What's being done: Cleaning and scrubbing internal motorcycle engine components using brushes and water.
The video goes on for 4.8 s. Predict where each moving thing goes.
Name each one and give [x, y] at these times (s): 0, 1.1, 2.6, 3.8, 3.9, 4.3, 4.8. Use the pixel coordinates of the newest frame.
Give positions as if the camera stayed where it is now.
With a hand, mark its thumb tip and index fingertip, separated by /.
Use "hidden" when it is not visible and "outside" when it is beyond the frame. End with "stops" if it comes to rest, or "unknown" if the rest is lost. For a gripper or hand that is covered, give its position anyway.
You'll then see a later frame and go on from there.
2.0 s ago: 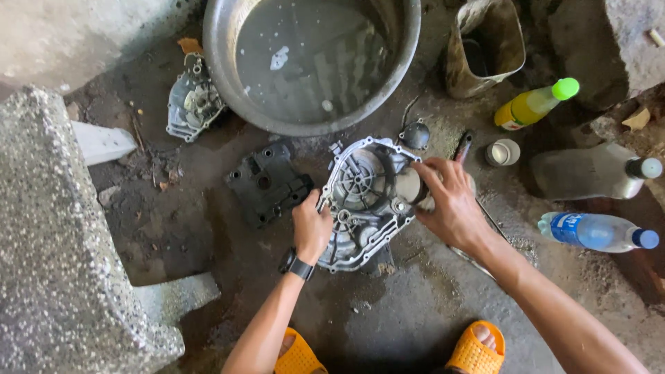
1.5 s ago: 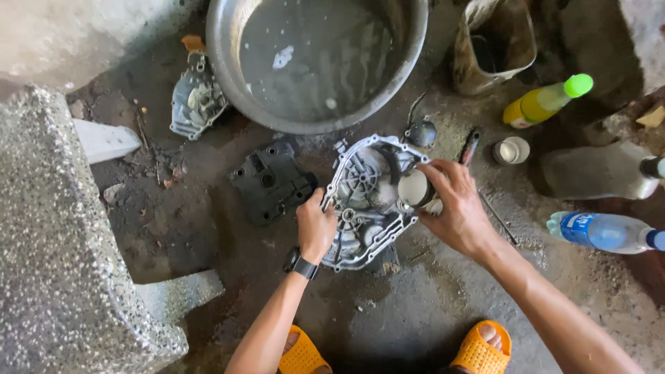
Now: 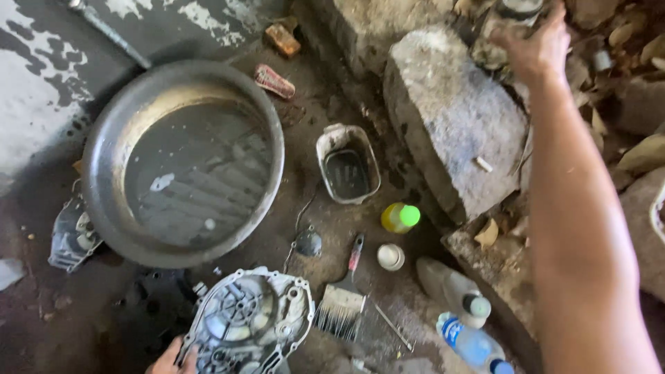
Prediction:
large silver crankcase cover: hidden [252, 333] [240, 322] [245, 316] [243, 318] [244, 319] [239, 323]
blue toothbrush: hidden [357, 175] [277, 318] [273, 324] [271, 326] [261, 324] [254, 322]
right hand: [501, 37]/[555, 2] [375, 197]/[377, 192] [291, 335]/[284, 316] [292, 338]/[281, 320] [289, 341]/[275, 325] [278, 340]/[272, 324] [265, 332]/[264, 325]

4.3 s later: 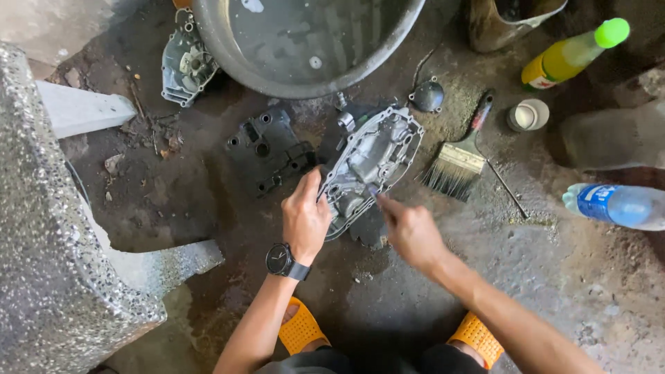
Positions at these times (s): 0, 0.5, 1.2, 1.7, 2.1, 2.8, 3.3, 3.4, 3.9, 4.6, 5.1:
blue toothbrush: [372, 189] [364, 186] [398, 165] [379, 180] [365, 183] [385, 169] [400, 171] [386, 197] [380, 208] [380, 188] [380, 190]
right hand: [391, 206]/[383, 191] [377, 196]/[374, 191] [405, 208]/[395, 176] [397, 205]/[387, 181] [369, 193]/[363, 190] [417, 189]/[398, 164] [411, 216]/[402, 182] [412, 221]/[398, 191] [404, 221]/[391, 198] [391, 207]/[383, 197] [392, 220]/[381, 204]

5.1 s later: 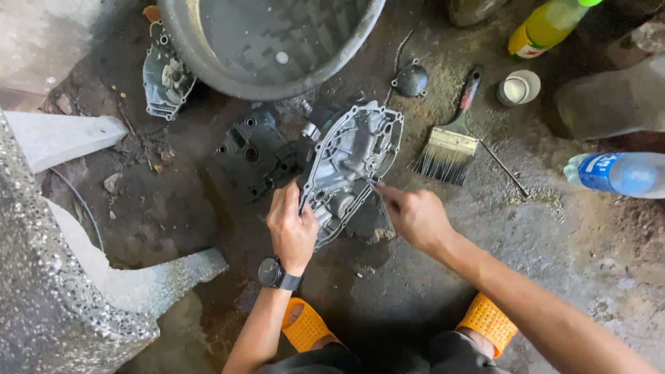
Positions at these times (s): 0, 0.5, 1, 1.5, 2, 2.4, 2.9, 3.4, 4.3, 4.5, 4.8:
large silver crankcase cover: [350, 170] [349, 170] [359, 172] [366, 172] [369, 175] [369, 172] [373, 178] [373, 185] [386, 166] stops
blue toothbrush: [370, 181] [362, 203] [396, 189] [366, 192] [350, 193] [397, 183] [398, 183] [420, 175] stops
dirty cut-open plastic jug: [476, 11] [476, 11] [476, 11] [476, 11] [476, 11] [476, 11] [476, 11] outside [555, 123] [533, 147] [512, 151]
left hand: [305, 201]/[300, 177] [305, 200]/[299, 175] [305, 186]/[304, 174] [319, 183]/[318, 173] [321, 186]/[318, 178] [320, 185]/[317, 175] [330, 186]/[325, 182] [327, 189]/[325, 179] [343, 176]/[340, 172] stops
right hand: [382, 211]/[370, 195] [374, 227]/[366, 212] [409, 210]/[398, 193] [382, 204]/[377, 201] [364, 207]/[359, 206] [410, 196]/[398, 192] [411, 194]/[403, 184] [498, 6]/outside [603, 164]/[642, 149] [582, 186]/[612, 167] [565, 194]/[589, 169]

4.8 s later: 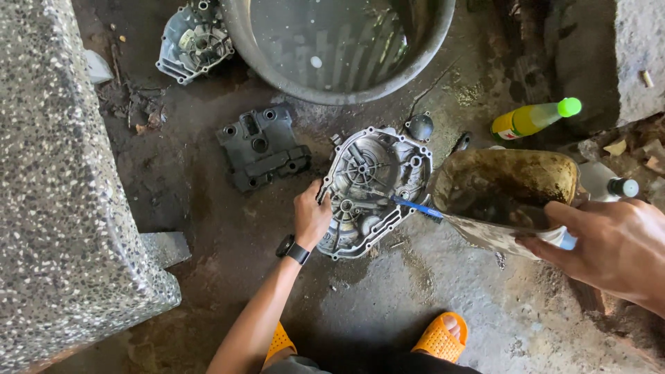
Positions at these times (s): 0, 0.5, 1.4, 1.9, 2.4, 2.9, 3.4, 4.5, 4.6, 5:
large silver crankcase cover: [371, 191] [371, 190] [371, 192] [372, 192] [370, 192] [366, 210] [353, 215] [371, 185] [372, 183] [378, 185]
blue toothbrush: [406, 203] [406, 203] [406, 203] [406, 203] [406, 203] [406, 203] [406, 203] [386, 197] [402, 181] [409, 203]
dirty cut-open plastic jug: [505, 202] [492, 201] [482, 209] [481, 209] [492, 191] [557, 23] [514, 32] stops
left hand: [327, 193]/[326, 185] [327, 194]/[326, 190] [328, 198]/[327, 192] [328, 197]/[327, 194] [328, 198]/[325, 194] [326, 207]/[322, 198] [314, 213]/[309, 203] [337, 172]/[341, 163] [340, 172]/[343, 163] [343, 175]/[345, 166]
right hand: [533, 243]/[549, 227] [518, 240]/[536, 217] [503, 247]/[524, 220] [503, 244]/[527, 219] [522, 231]/[540, 217] [528, 64]/[541, 67] [517, 52]/[543, 33] [410, 213]/[399, 192] [420, 211]/[402, 193] [421, 212]/[411, 188]

